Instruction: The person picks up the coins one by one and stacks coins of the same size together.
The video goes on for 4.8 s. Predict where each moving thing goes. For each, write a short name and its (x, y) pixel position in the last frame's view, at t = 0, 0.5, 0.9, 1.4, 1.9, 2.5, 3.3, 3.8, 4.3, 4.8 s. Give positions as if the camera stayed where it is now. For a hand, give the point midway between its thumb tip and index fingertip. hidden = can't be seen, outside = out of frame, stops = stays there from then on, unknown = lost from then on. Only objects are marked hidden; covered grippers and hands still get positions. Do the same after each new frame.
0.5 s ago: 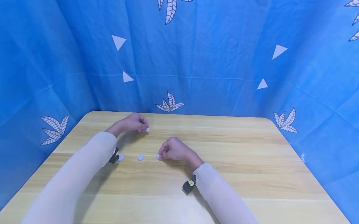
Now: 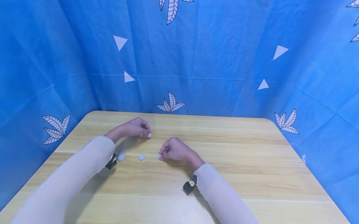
small silver coin: (150, 135) (151, 141) (151, 144) (152, 148) (154, 152) (157, 155) stops
left hand: (147, 135) (148, 140) (148, 144) (149, 148) (151, 152) (153, 154) (152, 153) (152, 157) stops

